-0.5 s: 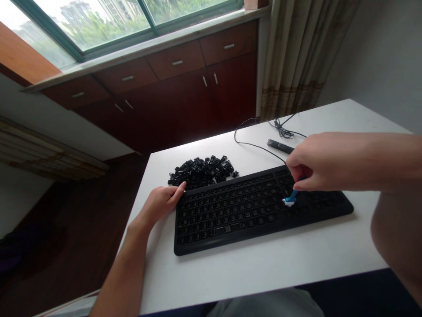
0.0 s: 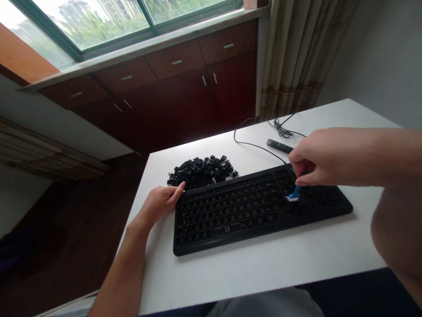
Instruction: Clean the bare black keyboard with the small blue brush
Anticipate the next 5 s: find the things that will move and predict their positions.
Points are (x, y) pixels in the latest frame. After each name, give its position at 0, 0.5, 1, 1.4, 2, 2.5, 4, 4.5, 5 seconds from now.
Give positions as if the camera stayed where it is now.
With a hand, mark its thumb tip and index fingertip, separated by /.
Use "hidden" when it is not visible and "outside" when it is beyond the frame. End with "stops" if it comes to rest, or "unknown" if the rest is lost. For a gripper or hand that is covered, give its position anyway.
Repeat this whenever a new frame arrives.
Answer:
small blue brush: hidden (299, 190) (297, 183) (292, 167) (292, 173) (284, 151) (273, 173) (258, 179) hidden

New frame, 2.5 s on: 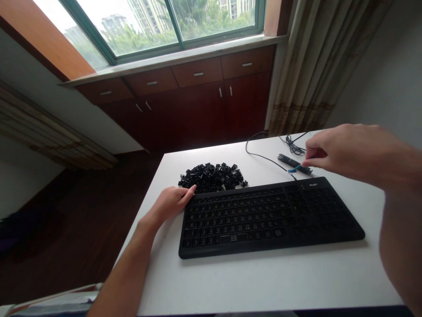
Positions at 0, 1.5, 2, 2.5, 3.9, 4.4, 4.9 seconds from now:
small blue brush: (299, 167) (286, 187) (273, 191) hidden (264, 212) (243, 191) (257, 229)
right hand: (307, 163)/(315, 164) (295, 183)/(296, 187) (281, 188)/(282, 189) unknown

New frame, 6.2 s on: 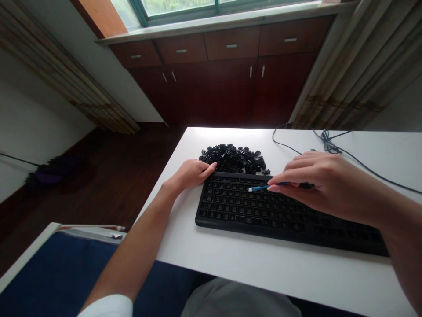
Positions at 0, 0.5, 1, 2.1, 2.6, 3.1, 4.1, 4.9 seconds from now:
small blue brush: (263, 188) (268, 196) (266, 191) (259, 239) (252, 209) (242, 220) (207, 193) (218, 167)
left hand: (217, 166)/(201, 179) (217, 166)/(201, 179) (216, 166)/(201, 179) (216, 166)/(201, 179) (215, 166)/(200, 179) (213, 166)/(200, 180) (208, 168)/(198, 182) (213, 166)/(202, 181)
right hand: (278, 191)/(272, 192) (280, 198)/(277, 201) (282, 194)/(276, 195) (265, 220)/(262, 222) (264, 205)/(263, 205) (250, 202)/(253, 204) (209, 185)/(220, 187) (223, 161)/(231, 169)

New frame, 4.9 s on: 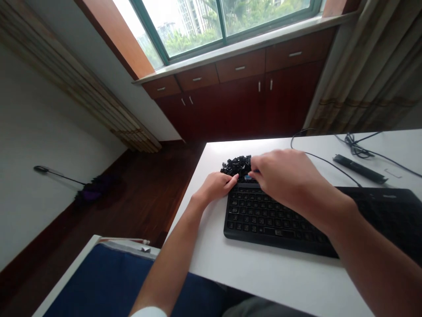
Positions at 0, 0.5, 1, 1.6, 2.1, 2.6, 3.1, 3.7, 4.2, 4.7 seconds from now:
small blue brush: (248, 177) (237, 210) (233, 215) (238, 197) (226, 177) (232, 184) (239, 198) (235, 200) (229, 201) (230, 202)
right hand: (253, 171)/(261, 178) (239, 197)/(245, 200) (233, 201)/(240, 201) (239, 184)/(246, 188) (236, 174)/(242, 176) (239, 179)/(249, 181) (244, 190)/(254, 191) (241, 191)/(241, 194) (239, 193)/(235, 201) (242, 193)/(252, 205)

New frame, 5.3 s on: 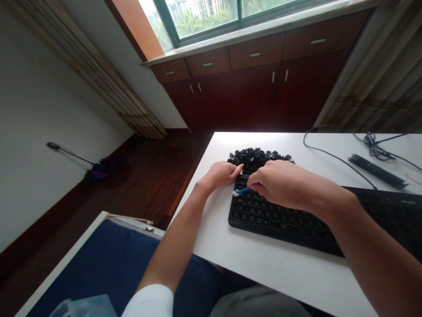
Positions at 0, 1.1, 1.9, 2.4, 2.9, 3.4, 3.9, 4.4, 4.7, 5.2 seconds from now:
small blue brush: (243, 190) (246, 193) (241, 190) (243, 188) (243, 188) (243, 187) (249, 190) (248, 197) (243, 184) (249, 193)
right hand: (259, 183)/(267, 196) (256, 184)/(263, 194) (255, 180)/(257, 192) (258, 179)/(257, 191) unknown

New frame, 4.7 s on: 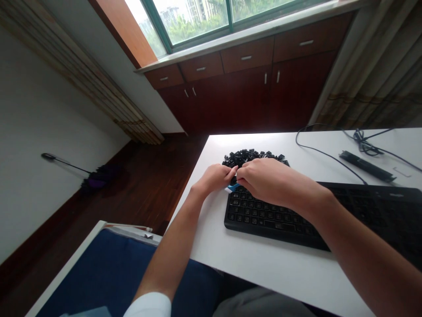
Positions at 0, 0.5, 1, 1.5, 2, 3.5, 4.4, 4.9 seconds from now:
small blue brush: (234, 187) (240, 195) (247, 189) (248, 189) (256, 187) (258, 177) (264, 179) (279, 184)
right hand: (243, 180)/(247, 187) (246, 186)/(252, 194) (253, 181)/(246, 186) (251, 182)/(252, 188) (258, 175)/(264, 178) (263, 171)/(279, 179) (265, 166)/(279, 174) (270, 166)/(279, 172)

